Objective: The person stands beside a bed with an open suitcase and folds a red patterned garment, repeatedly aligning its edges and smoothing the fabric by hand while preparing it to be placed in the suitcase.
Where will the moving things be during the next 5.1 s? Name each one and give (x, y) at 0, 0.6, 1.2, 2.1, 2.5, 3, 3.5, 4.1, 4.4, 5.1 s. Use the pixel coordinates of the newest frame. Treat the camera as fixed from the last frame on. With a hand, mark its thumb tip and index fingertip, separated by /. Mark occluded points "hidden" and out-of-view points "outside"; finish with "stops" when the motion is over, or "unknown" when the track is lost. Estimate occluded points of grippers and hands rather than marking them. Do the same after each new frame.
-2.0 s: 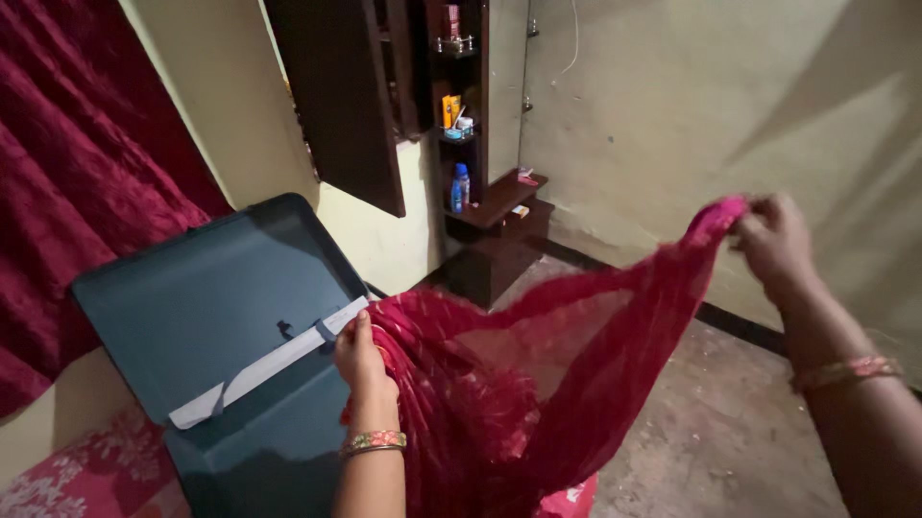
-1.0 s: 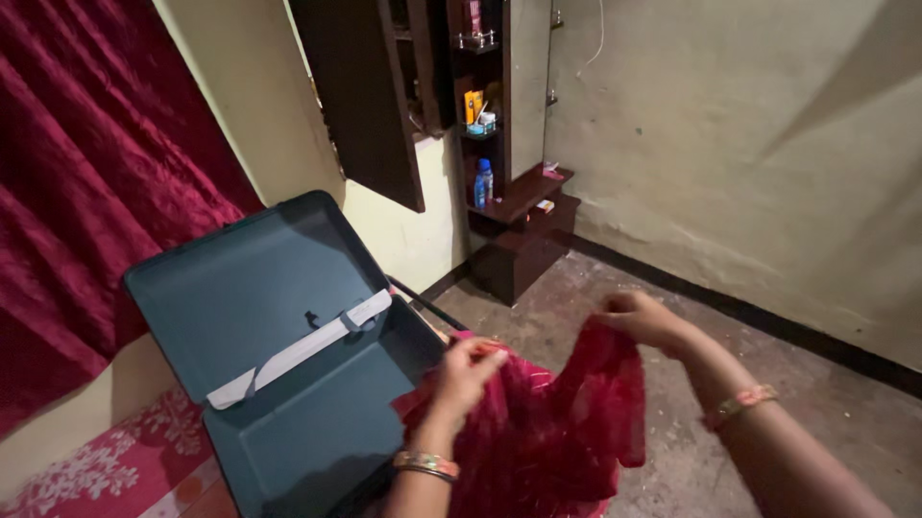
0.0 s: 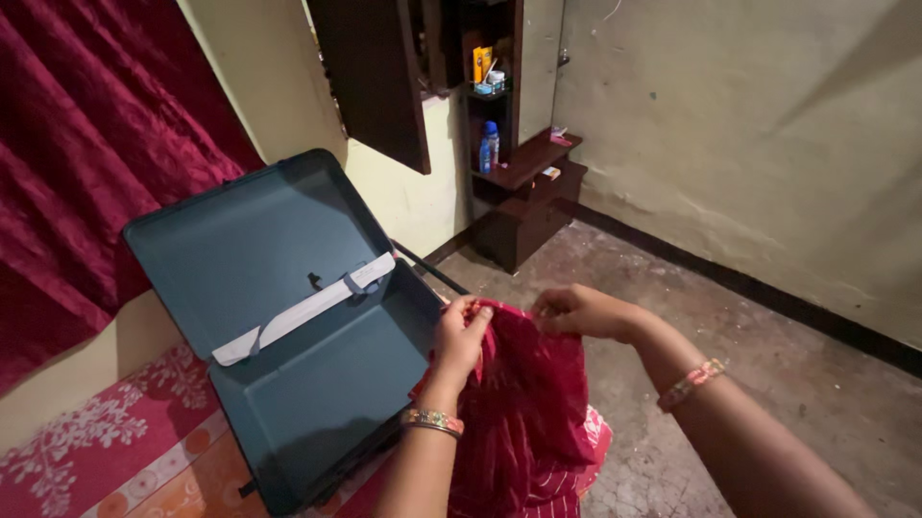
red striped garment: (519, 410) (496, 396) (527, 384) (564, 387) (520, 464) (487, 499) outside outside (519, 496) outside
left hand: (489, 308)/(484, 303) (424, 303)/(421, 300) (467, 320)/(461, 317) (581, 305)/(586, 300) (410, 489)/(444, 453) outside (293, 461)/(294, 456) (489, 406)/(465, 373) (460, 401)/(437, 383) (462, 415)/(456, 406)
right hand: (546, 329)/(533, 318) (602, 321)/(598, 319) (643, 318)/(643, 313) (644, 394)/(643, 387) (592, 440)/(584, 440) (585, 415)/(582, 413) (517, 393)/(516, 385) (519, 424)/(514, 417) (542, 405)/(541, 397) (510, 478)/(504, 466)

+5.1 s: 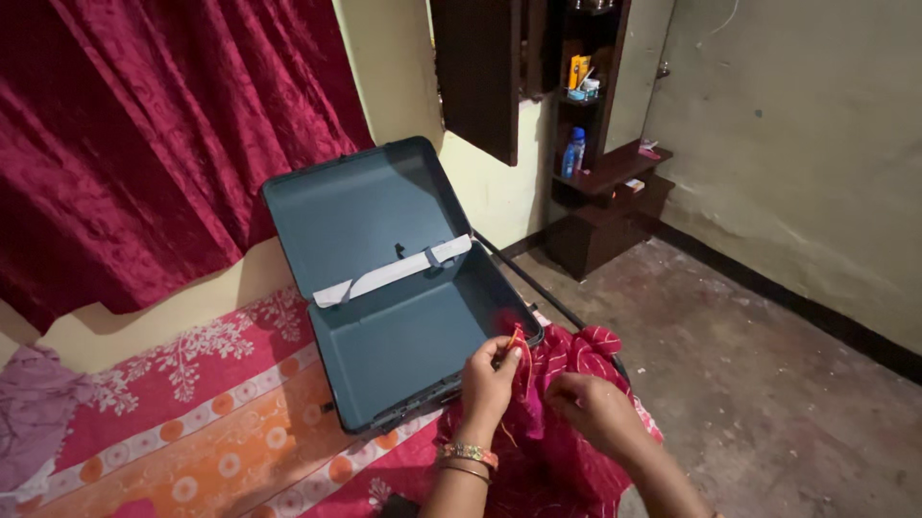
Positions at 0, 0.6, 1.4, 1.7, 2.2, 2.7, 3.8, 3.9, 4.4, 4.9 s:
red striped garment: (550, 446) (557, 414) (558, 422) (561, 427) (555, 431) (546, 430) (569, 422) (580, 427) (586, 444) (547, 433)
left hand: (518, 351)/(514, 345) (559, 353)/(561, 339) (551, 356)/(550, 345) (559, 364)/(560, 355) (566, 360)/(569, 363) (526, 340)/(533, 343) (524, 320)/(529, 322) (538, 318)/(543, 321) (523, 340)/(528, 343) (419, 357)/(428, 354)
right hand: (553, 404)/(549, 395) (564, 344)/(565, 331) (564, 362)/(565, 352) (576, 363)/(577, 357) (580, 367)/(579, 355) (564, 384)/(558, 370) (616, 386)/(614, 395) (637, 395)/(635, 404) (643, 476)/(639, 475) (615, 426)/(615, 422)

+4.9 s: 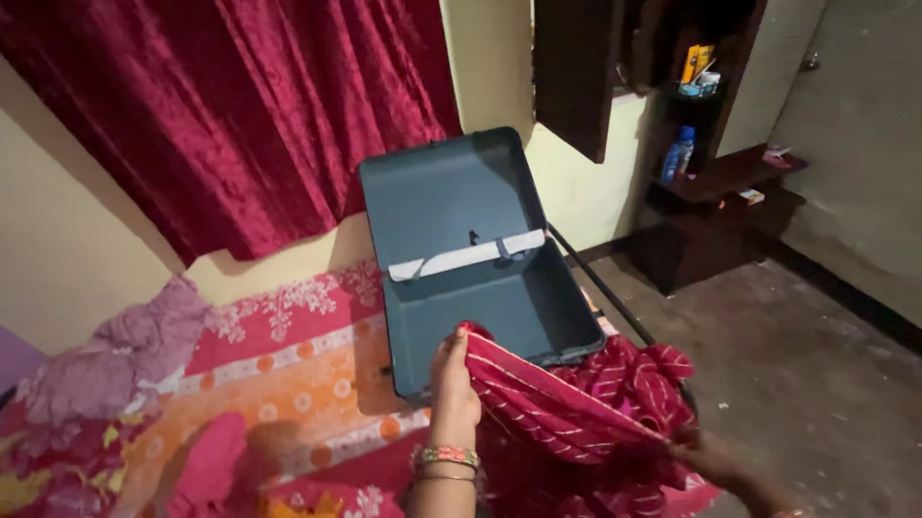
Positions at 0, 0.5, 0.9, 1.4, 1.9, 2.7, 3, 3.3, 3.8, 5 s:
red striped garment: (576, 432) (531, 356) (568, 328) (591, 364) (568, 370) (545, 371) (538, 375) (536, 383) (532, 373) (534, 364)
left hand: (459, 332)/(468, 332) (397, 280)/(406, 275) (434, 275)/(447, 274) (482, 279)/(495, 278) (488, 278)/(501, 277) (476, 279)/(491, 278) (476, 279)/(490, 280) (474, 282)/(486, 283) (463, 279)/(481, 281) (523, 267)/(522, 273)
right hand: (655, 443)/(657, 440) (660, 300)/(672, 305) (731, 246)/(739, 264) (744, 309)/(734, 315) (611, 340)/(610, 329) (548, 308)/(543, 310) (510, 323)/(517, 302) (513, 313)/(515, 308) (525, 323)/(521, 309) (562, 274)/(554, 276)

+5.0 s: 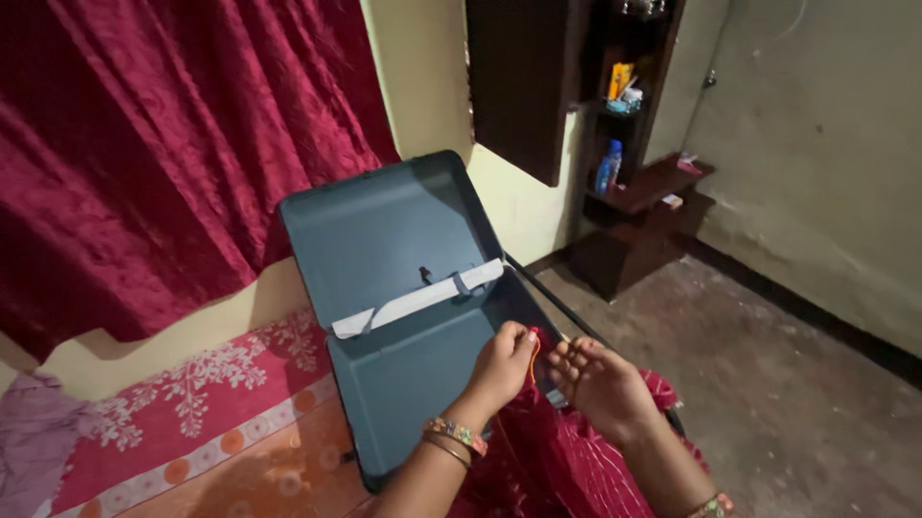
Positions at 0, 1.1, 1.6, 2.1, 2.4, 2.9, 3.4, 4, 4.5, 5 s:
red striped garment: (569, 458) (610, 465) (615, 438) (621, 419) (615, 430) (615, 434) (615, 430) (605, 442) (605, 441) (596, 441)
left hand: (532, 333)/(527, 338) (593, 340)/(605, 351) (569, 311)/(575, 318) (562, 301)/(577, 303) (571, 310)/(590, 313) (566, 314)/(575, 317) (558, 320)/(572, 324) (542, 327)/(560, 328) (537, 322)/(541, 326) (523, 324)/(538, 321)
right hand: (586, 343)/(577, 346) (620, 343)/(614, 349) (677, 378)/(666, 381) (775, 402)/(795, 388) (626, 378)/(630, 364) (643, 371)/(629, 363) (632, 374)/(623, 361) (629, 367)/(618, 368) (630, 360)/(618, 366) (611, 384)/(601, 383)

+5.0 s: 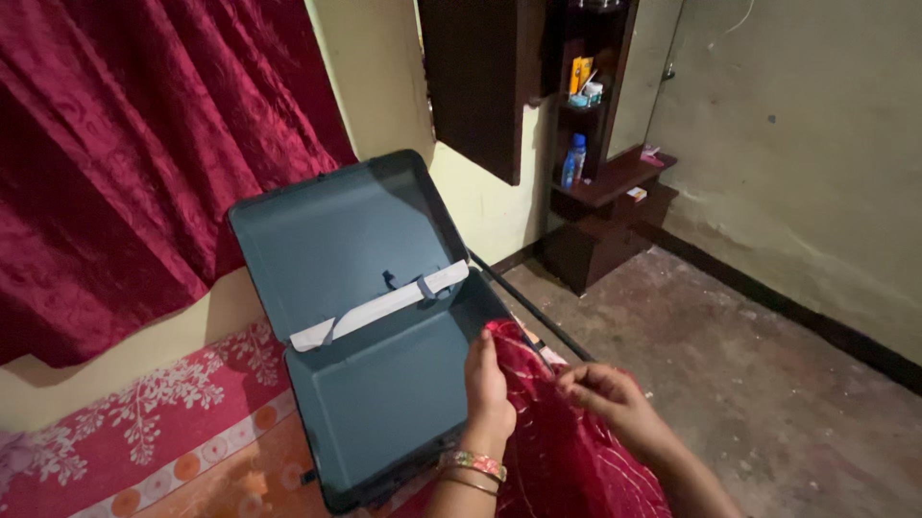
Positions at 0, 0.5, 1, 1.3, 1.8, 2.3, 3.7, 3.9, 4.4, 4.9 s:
red striped garment: (559, 449) (555, 443) (550, 436) (549, 448) (545, 462) (521, 475) (540, 460) (550, 457) (550, 467) (571, 488)
left hand: (481, 332)/(497, 327) (490, 338)/(508, 338) (482, 338)/(497, 341) (461, 342)/(477, 345) (464, 352)/(483, 351) (428, 364)/(445, 366) (479, 339)/(486, 343) (511, 356)/(516, 361) (528, 373)/(534, 374) (553, 406)/(558, 404)
right hand: (572, 389)/(562, 387) (541, 376)/(538, 359) (544, 371)/(536, 363) (561, 361)/(552, 364) (509, 378)/(507, 366) (518, 376)/(512, 381) (544, 391)/(541, 375) (535, 379)/(534, 357) (533, 380)/(528, 349) (579, 414)/(575, 376)

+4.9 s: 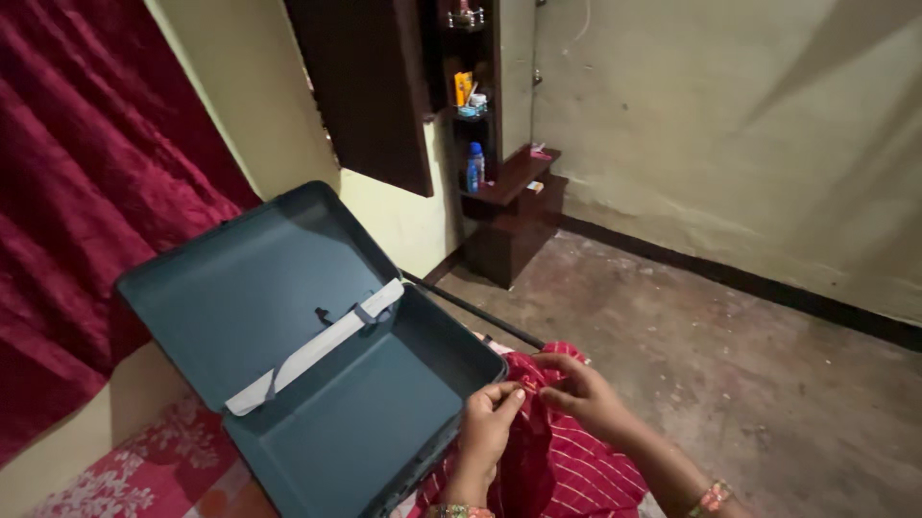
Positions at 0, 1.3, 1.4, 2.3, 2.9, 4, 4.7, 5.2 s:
red striped garment: (555, 460) outside outside (621, 361) (685, 345) (671, 355) (678, 373) (645, 370)
left hand: (521, 392)/(524, 389) (760, 453)/(735, 435) (744, 451)/(722, 434) (538, 388)/(534, 368) (643, 340)/(628, 312) (664, 292)/(654, 285) (646, 306)/(637, 299) (678, 366)/(667, 360)
right hand: (545, 392)/(533, 359) (752, 444)/(739, 443) (734, 430)/(724, 431) (639, 230)/(631, 234) (674, 204)/(664, 207) (667, 229)/(656, 230) (681, 239)/(672, 243) (685, 199)/(674, 202)

